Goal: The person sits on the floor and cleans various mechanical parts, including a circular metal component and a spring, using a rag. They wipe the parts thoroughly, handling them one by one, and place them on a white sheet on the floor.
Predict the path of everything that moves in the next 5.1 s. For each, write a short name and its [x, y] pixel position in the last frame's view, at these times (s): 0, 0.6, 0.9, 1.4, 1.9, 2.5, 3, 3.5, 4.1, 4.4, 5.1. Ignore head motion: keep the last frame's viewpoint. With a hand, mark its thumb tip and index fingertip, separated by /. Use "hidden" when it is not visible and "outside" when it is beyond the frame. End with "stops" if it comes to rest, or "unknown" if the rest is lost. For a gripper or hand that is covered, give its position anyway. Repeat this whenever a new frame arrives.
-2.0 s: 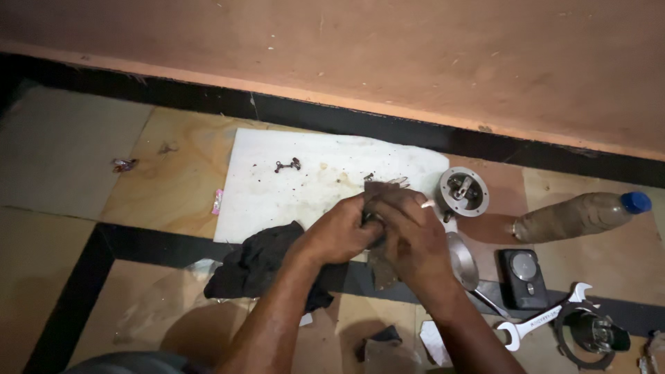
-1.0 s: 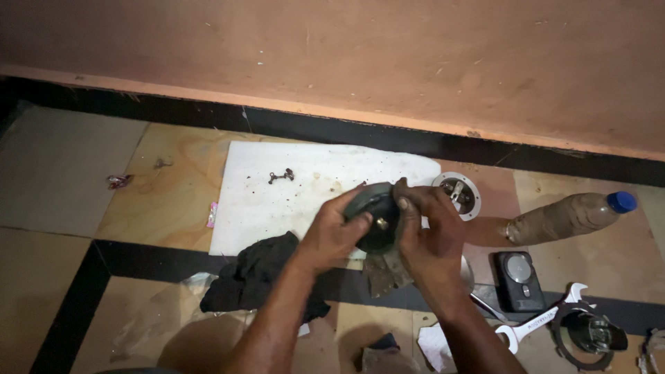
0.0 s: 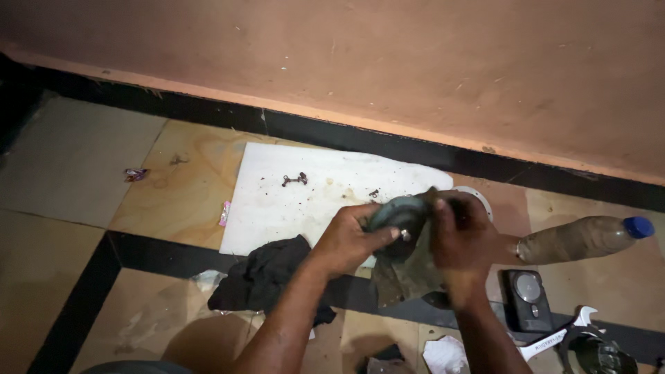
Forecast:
round metal diaphragm disc: [399, 224] [388, 219] [394, 223] [390, 227] [391, 223] [371, 211] [392, 235] [395, 233] [404, 212] [351, 213] [381, 215]
dirty olive-brown rag: [407, 270] [395, 271] [403, 272] [402, 274] [409, 269] [407, 267] [410, 277] [404, 274] [405, 270] [385, 267] [394, 212]
left hand: [395, 235]/[396, 219] [391, 241]/[396, 210] [407, 236]/[413, 205] [403, 239]/[412, 212] [389, 224]/[393, 195] [354, 208]/[362, 178] [388, 235]/[397, 208] [386, 230]/[398, 207] [396, 214]/[389, 176] [321, 183]/[347, 163] [346, 189]/[410, 181]
right hand: [440, 199]/[443, 195] [411, 222]/[405, 211] [419, 210]/[423, 199] [410, 209]/[410, 201] [439, 204]/[433, 200] [419, 213]/[415, 205] [425, 208]/[424, 206] [434, 203]/[419, 217] [448, 194]/[438, 195] [389, 228]/[384, 212] [372, 246]/[370, 235]

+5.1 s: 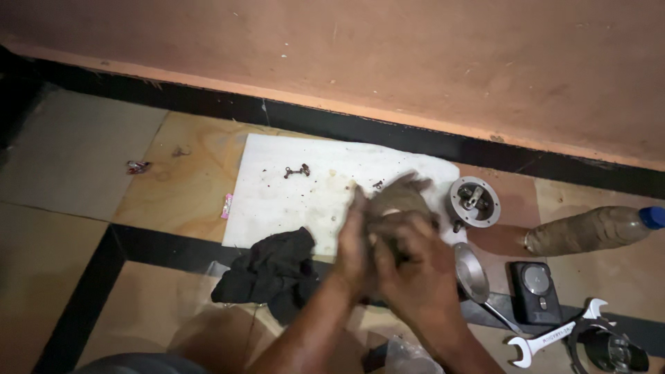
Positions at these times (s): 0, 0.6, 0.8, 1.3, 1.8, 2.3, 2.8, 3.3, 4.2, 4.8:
round metal diaphragm disc: [387, 209] [392, 227] [363, 212] [386, 226] [375, 225] [372, 223] [377, 221] [372, 219] [340, 198] [363, 209]
dirty olive-brown rag: [400, 206] [411, 221] [370, 286] [391, 274] [384, 256] [388, 258] [383, 254] [376, 260] [389, 284] [389, 284]
narrow brown sandpaper strip: hidden hidden hidden hidden hidden hidden hidden hidden [402, 220] [387, 219]
left hand: [351, 182]/[416, 174] [371, 204]/[419, 229] [329, 186]/[374, 168] [379, 192]/[423, 184] [364, 200]/[400, 176] [359, 198]/[403, 163] [358, 203]/[403, 164] [352, 196]/[404, 165] [312, 170]/[353, 132] [336, 199]/[375, 147]
right hand: [378, 241]/[375, 229] [382, 232]/[381, 216] [361, 267]/[353, 248] [396, 225]/[392, 212] [395, 226]/[389, 203] [389, 231]/[384, 217] [385, 234]/[382, 213] [396, 246]/[382, 212] [406, 231]/[399, 220] [381, 239]/[380, 216]

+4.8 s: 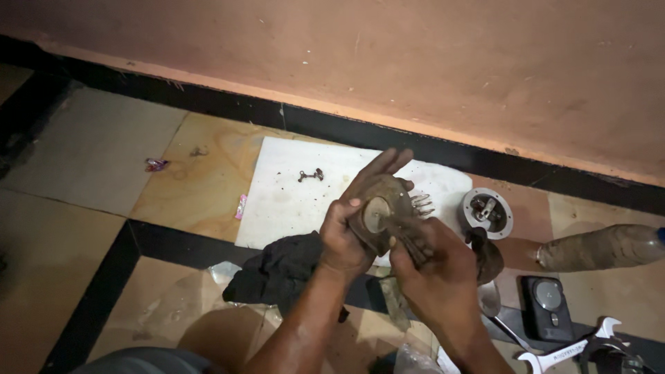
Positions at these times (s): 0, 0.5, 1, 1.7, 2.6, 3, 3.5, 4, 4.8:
round metal diaphragm disc: [378, 214] [399, 225] [395, 224] [381, 219] [385, 224] [389, 226] [383, 228] stops
narrow brown sandpaper strip: [401, 224] [415, 224] [415, 237] [426, 232] [402, 229] [409, 221] [404, 224] [395, 231] [405, 219]
left hand: [353, 203]/[391, 153] [384, 221]/[424, 172] [381, 215]/[424, 173] [357, 194]/[401, 162] [356, 198]/[409, 163] [361, 195]/[413, 166] [361, 191]/[415, 165] [359, 189]/[416, 170] [359, 190]/[415, 173]
right hand: [394, 244]/[394, 221] [407, 228]/[418, 220] [399, 249]/[405, 247] [407, 232]/[410, 220] [387, 246]/[386, 227] [400, 235]/[396, 219] [402, 242]/[393, 229] [390, 254]/[376, 236] [405, 238]/[391, 223]

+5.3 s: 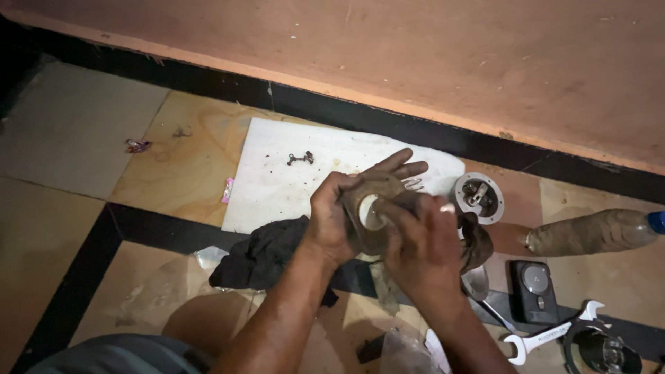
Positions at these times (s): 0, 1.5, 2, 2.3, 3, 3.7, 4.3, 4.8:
round metal diaphragm disc: [374, 212] [380, 217] [386, 209] [393, 212] [390, 221] [408, 211] [407, 203] [409, 227]
narrow brown sandpaper strip: [397, 203] [398, 209] [397, 214] [412, 214] hidden hidden hidden hidden
left hand: [351, 174]/[406, 155] [360, 180]/[422, 157] [363, 181]/[416, 152] [378, 188]/[421, 158] [391, 204]/[422, 161] [408, 218]/[433, 166] [412, 209]/[428, 155] [416, 234]/[446, 174]
right hand: [384, 221]/[377, 205] [393, 230]/[390, 210] [385, 220]/[387, 207] [397, 211]/[402, 203] [393, 225]/[404, 222] [403, 221]/[407, 210] [405, 233]/[409, 214] [403, 239]/[397, 243]

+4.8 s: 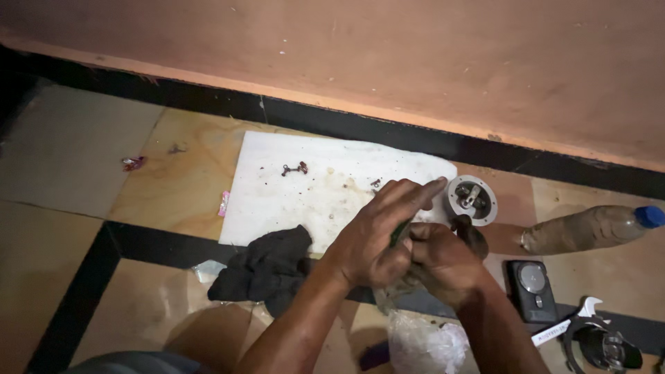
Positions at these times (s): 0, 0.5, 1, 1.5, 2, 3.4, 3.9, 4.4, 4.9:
round metal diaphragm disc: [399, 233] [371, 211] [315, 199] [301, 205] stops
dirty olive-brown rag: [395, 291] [395, 291] [395, 291] [395, 291] [395, 291] [426, 266] [432, 229] [414, 230] [421, 238]
metal coil spring: [408, 194] [408, 194] [408, 194] [408, 194] [408, 194] [340, 197] [347, 194] [364, 207] [368, 213]
narrow brown sandpaper strip: hidden [410, 212] [410, 222] [402, 224] stops
left hand: [408, 239]/[435, 179] [344, 189]/[383, 141] [302, 179]/[301, 164] [444, 304]/[467, 271] [462, 352]/[483, 314] [364, 194]/[346, 180] [358, 193]/[356, 184] [391, 217]/[388, 197] [395, 222]/[395, 198]
right hand: [398, 244]/[393, 249] [397, 221]/[402, 204] [405, 227]/[400, 214] [438, 207]/[446, 198] [446, 248]/[449, 232] [434, 252]/[446, 222] [467, 207]/[456, 215] [432, 232]/[422, 205] [449, 214]/[428, 203]

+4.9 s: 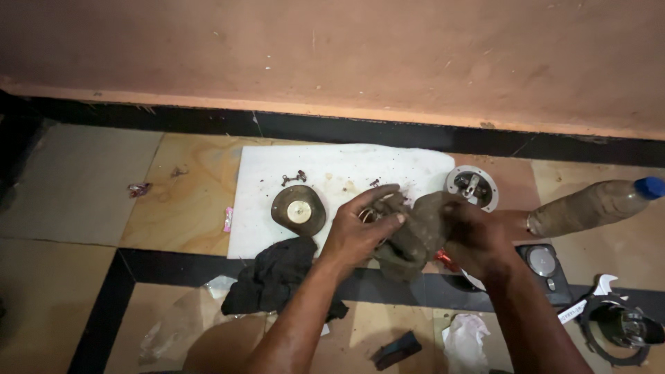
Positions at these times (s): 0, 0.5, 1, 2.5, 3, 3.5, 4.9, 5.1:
dirty olive-brown rag: [418, 235] [428, 217] [429, 223] [413, 207] [379, 203] [346, 187] [401, 226] [409, 230]
metal coil spring: [371, 215] [364, 210] [337, 192] [324, 187] [287, 184] [244, 184] [359, 216] [381, 258]
left hand: [399, 221]/[397, 197] [382, 218]/[382, 189] [367, 186]/[360, 172] [352, 176]/[351, 175] [294, 145]/[296, 141] [211, 140]/[228, 134] [359, 183]/[371, 188] [403, 245]/[409, 211]
right hand: [451, 207]/[429, 198] [510, 175]/[489, 173] [492, 201]/[446, 192] [463, 181]/[454, 192] [461, 215]/[448, 206] [450, 244]/[445, 237] [461, 201]/[451, 205] [430, 212]/[433, 211]

